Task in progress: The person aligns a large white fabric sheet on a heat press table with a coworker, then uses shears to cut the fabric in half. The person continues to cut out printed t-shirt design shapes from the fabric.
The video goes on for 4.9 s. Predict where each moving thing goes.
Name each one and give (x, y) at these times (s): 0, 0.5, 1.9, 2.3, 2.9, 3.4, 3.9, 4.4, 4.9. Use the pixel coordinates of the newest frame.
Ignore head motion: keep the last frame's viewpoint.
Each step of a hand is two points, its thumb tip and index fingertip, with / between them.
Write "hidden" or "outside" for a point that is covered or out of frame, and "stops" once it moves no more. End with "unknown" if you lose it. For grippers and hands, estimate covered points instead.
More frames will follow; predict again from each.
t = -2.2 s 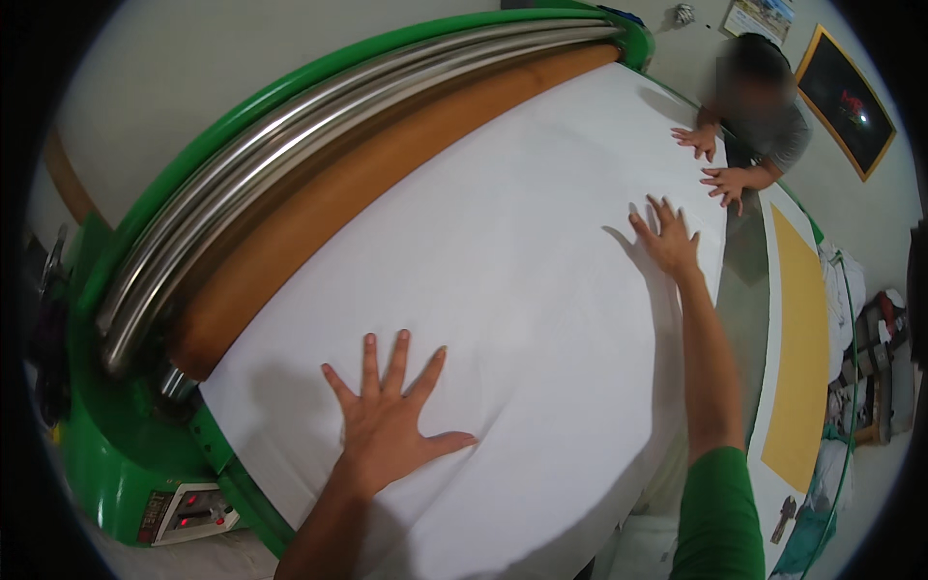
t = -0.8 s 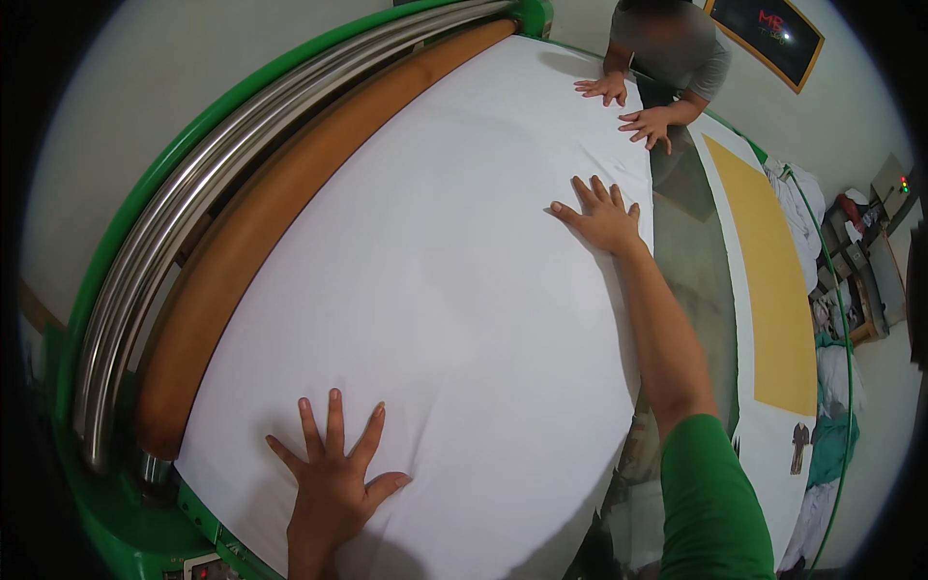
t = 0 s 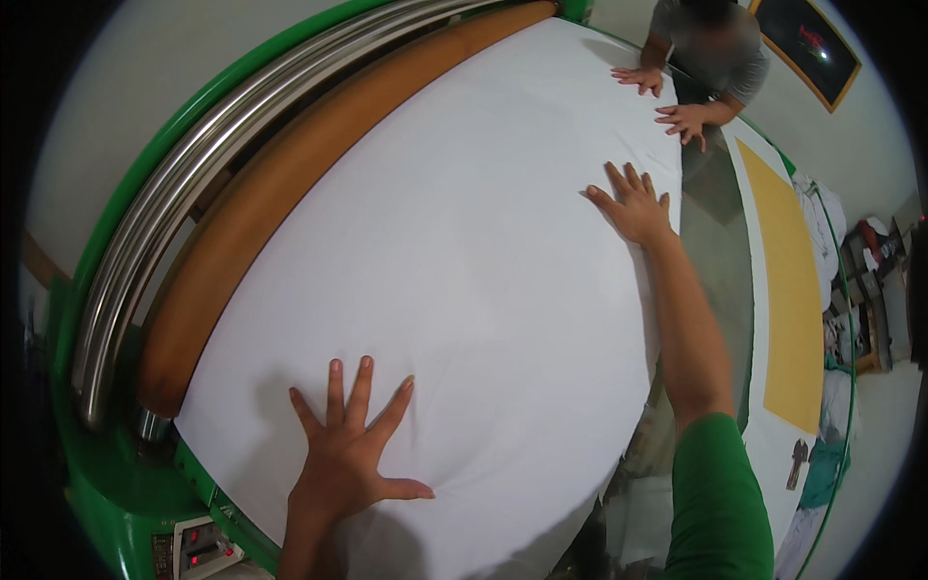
large white fabric sheet: (450, 283) (453, 287) (539, 228) (547, 232) (419, 291) (442, 256) (461, 245) stops
left hand: (432, 499)/(403, 394) (422, 478)/(399, 394) (425, 432)/(380, 356) (429, 431)/(384, 345) (463, 460)/(415, 366) (457, 488)/(401, 382) (456, 505)/(397, 390) (464, 510)/(413, 407) (452, 496)/(422, 399)
right hand: (587, 194)/(614, 167) (584, 197)/(593, 167) (530, 216)/(556, 161) (540, 217)/(566, 163) (560, 214)/(583, 166) (548, 214)/(572, 164) unknown

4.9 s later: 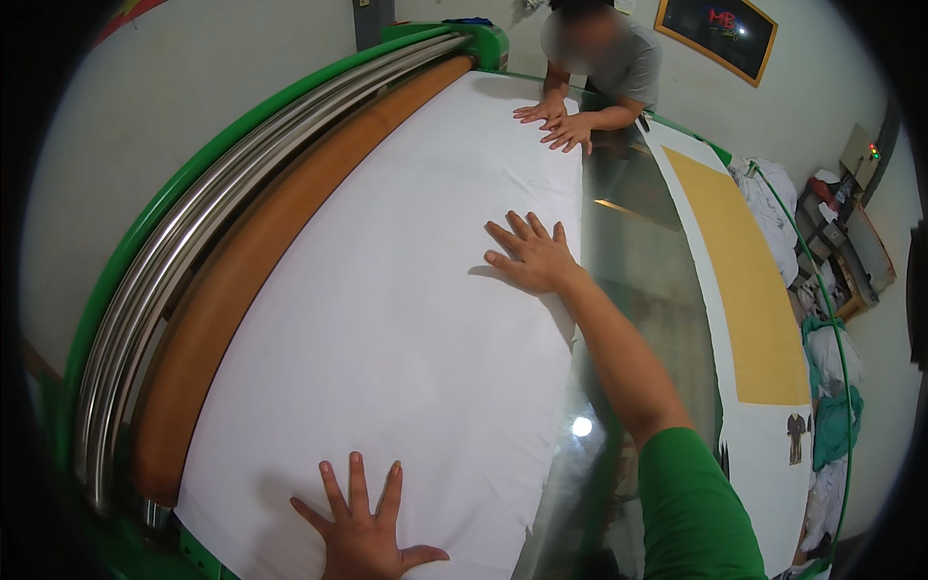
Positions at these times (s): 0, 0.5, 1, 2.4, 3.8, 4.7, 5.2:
large white fabric sheet: (403, 326) (432, 299) (430, 303) (407, 339) (366, 353) (324, 416) (354, 416)
left hand: (441, 551)/(393, 468) (414, 537)/(370, 468) (433, 553)/(385, 470) (441, 553)/(393, 488) (461, 523)/(424, 462) (473, 526)/(432, 456) (470, 522)/(423, 450)
right hand: (483, 262)/(494, 225) (457, 268)/(470, 221) (473, 269)/(481, 223) (462, 283)/(480, 230) (453, 298)/(474, 238) unknown

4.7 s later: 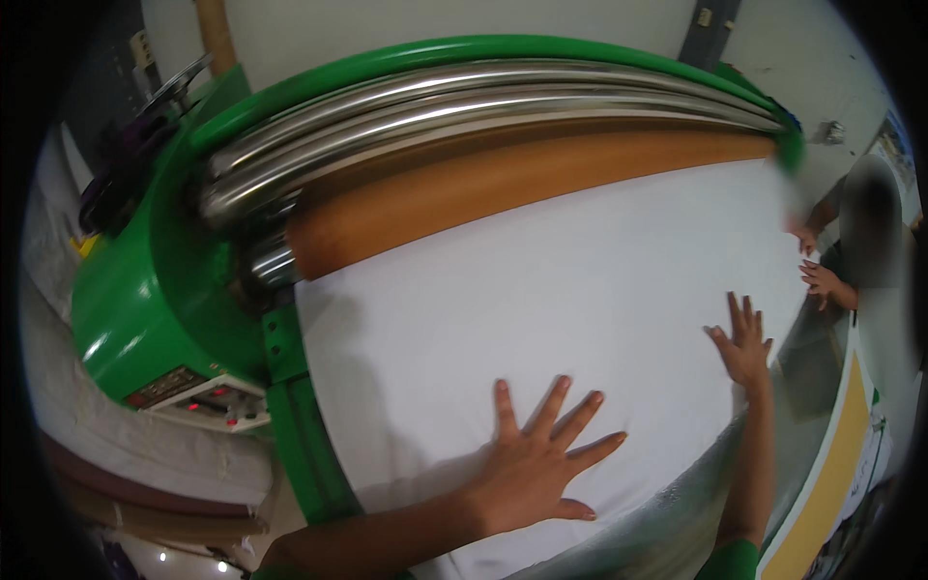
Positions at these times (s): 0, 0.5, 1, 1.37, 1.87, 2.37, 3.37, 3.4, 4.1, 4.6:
large white fabric sheet: (558, 333) (546, 348) (527, 358) (535, 352) (583, 313) (620, 299) (652, 285) (653, 283) (672, 279) (675, 280)
left hand: (591, 514)/(621, 436) (592, 509)/(624, 427) (596, 506)/(622, 414) (593, 503)/(616, 402) (578, 502)/(594, 410) (571, 504)/(581, 411) (527, 530)/(563, 420) (524, 529)/(565, 421) (500, 513)/(560, 399) (505, 516)/(557, 397)

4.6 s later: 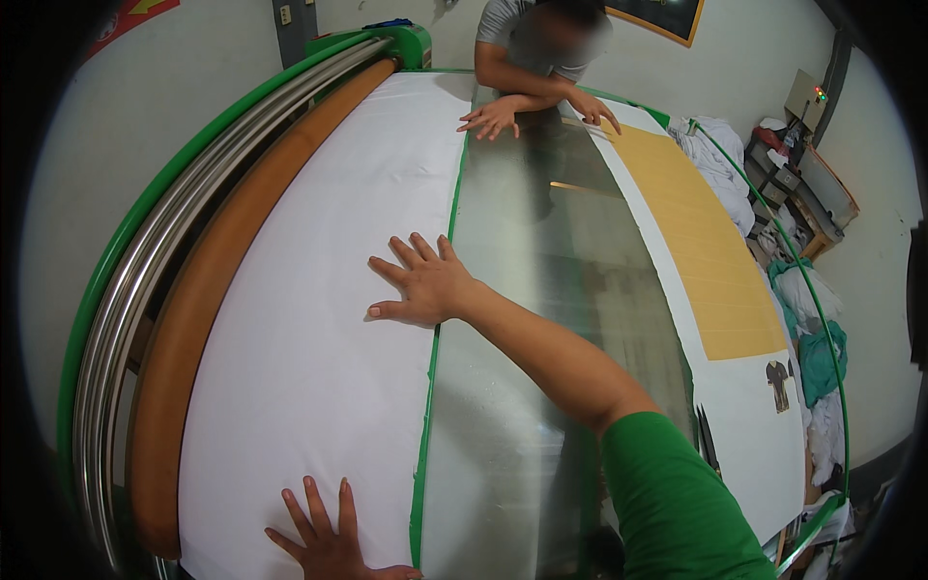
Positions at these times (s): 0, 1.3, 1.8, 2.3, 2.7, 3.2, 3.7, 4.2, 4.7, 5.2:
large white fabric sheet: (326, 312) (329, 308) (329, 309) (327, 314) (327, 314) (321, 311) (316, 313) (308, 327) (284, 365) (291, 365)
left hand: (422, 576)/(342, 485) (423, 568)/(338, 486) (422, 567)/(336, 488) (425, 567)/(337, 487) (419, 571)/(336, 486) (416, 575)/(334, 486) (425, 569)/(335, 488) (429, 562)/(337, 493) (438, 556)/(344, 485) (308, 417)/(260, 382)

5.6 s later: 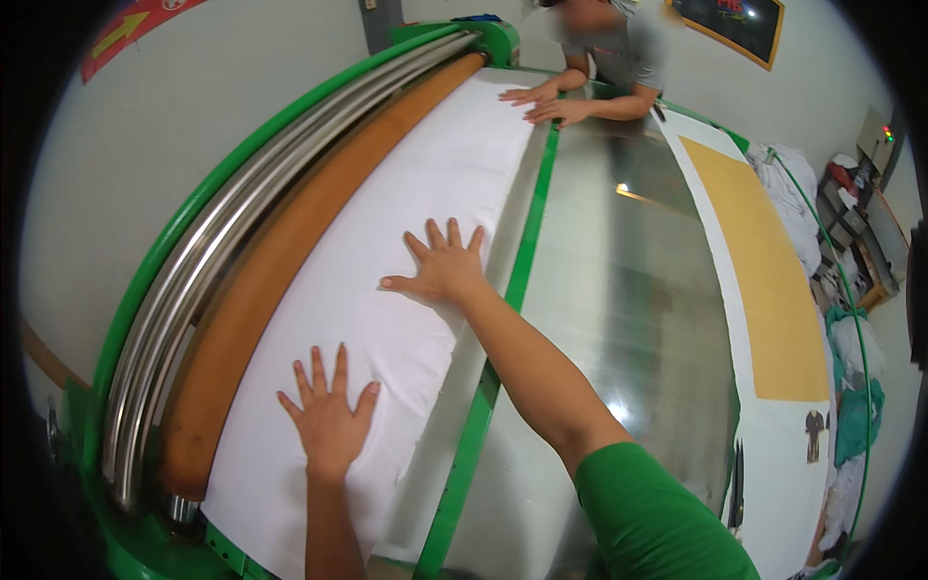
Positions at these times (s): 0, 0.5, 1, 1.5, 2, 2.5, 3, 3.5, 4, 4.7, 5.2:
large white fabric sheet: (374, 300) (349, 326) (333, 323) (346, 317) (352, 311) (349, 315) (345, 336) (333, 343) (337, 341) (343, 335) (346, 344)
left hand: (374, 388)/(337, 352) (401, 396)/(369, 363) (465, 432)/(417, 380) (475, 457)/(422, 391) (480, 461)/(427, 393) (478, 459)/(425, 391) (478, 461)/(421, 387) (468, 459)/(410, 385) (466, 457)/(407, 387) (464, 457)/(386, 389) (464, 454)/(389, 384)

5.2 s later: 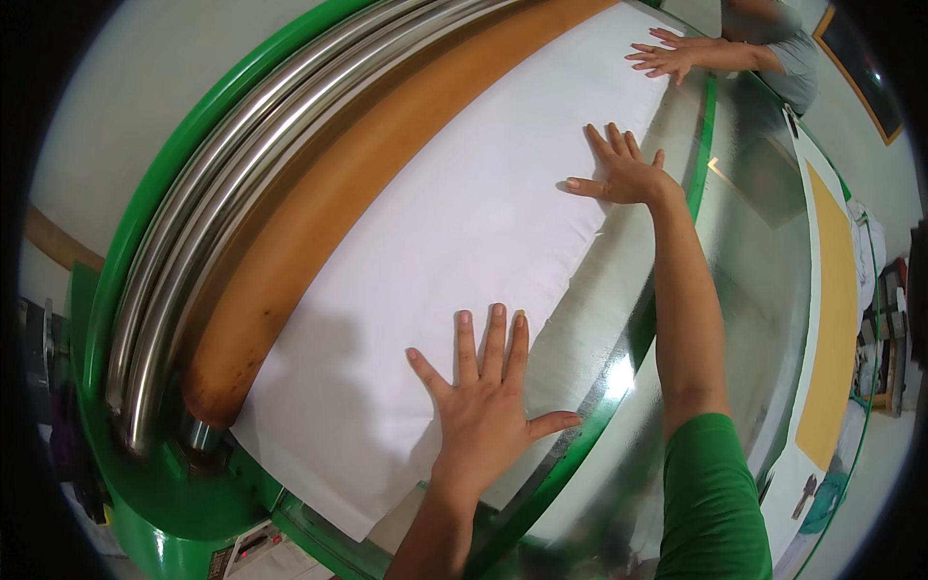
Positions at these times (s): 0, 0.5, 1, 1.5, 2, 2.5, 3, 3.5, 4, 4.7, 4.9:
large white fabric sheet: (457, 254) (458, 253) (454, 240) (456, 233) (458, 228) (461, 222) (466, 216) (471, 209) (464, 209) (460, 200) (453, 196)

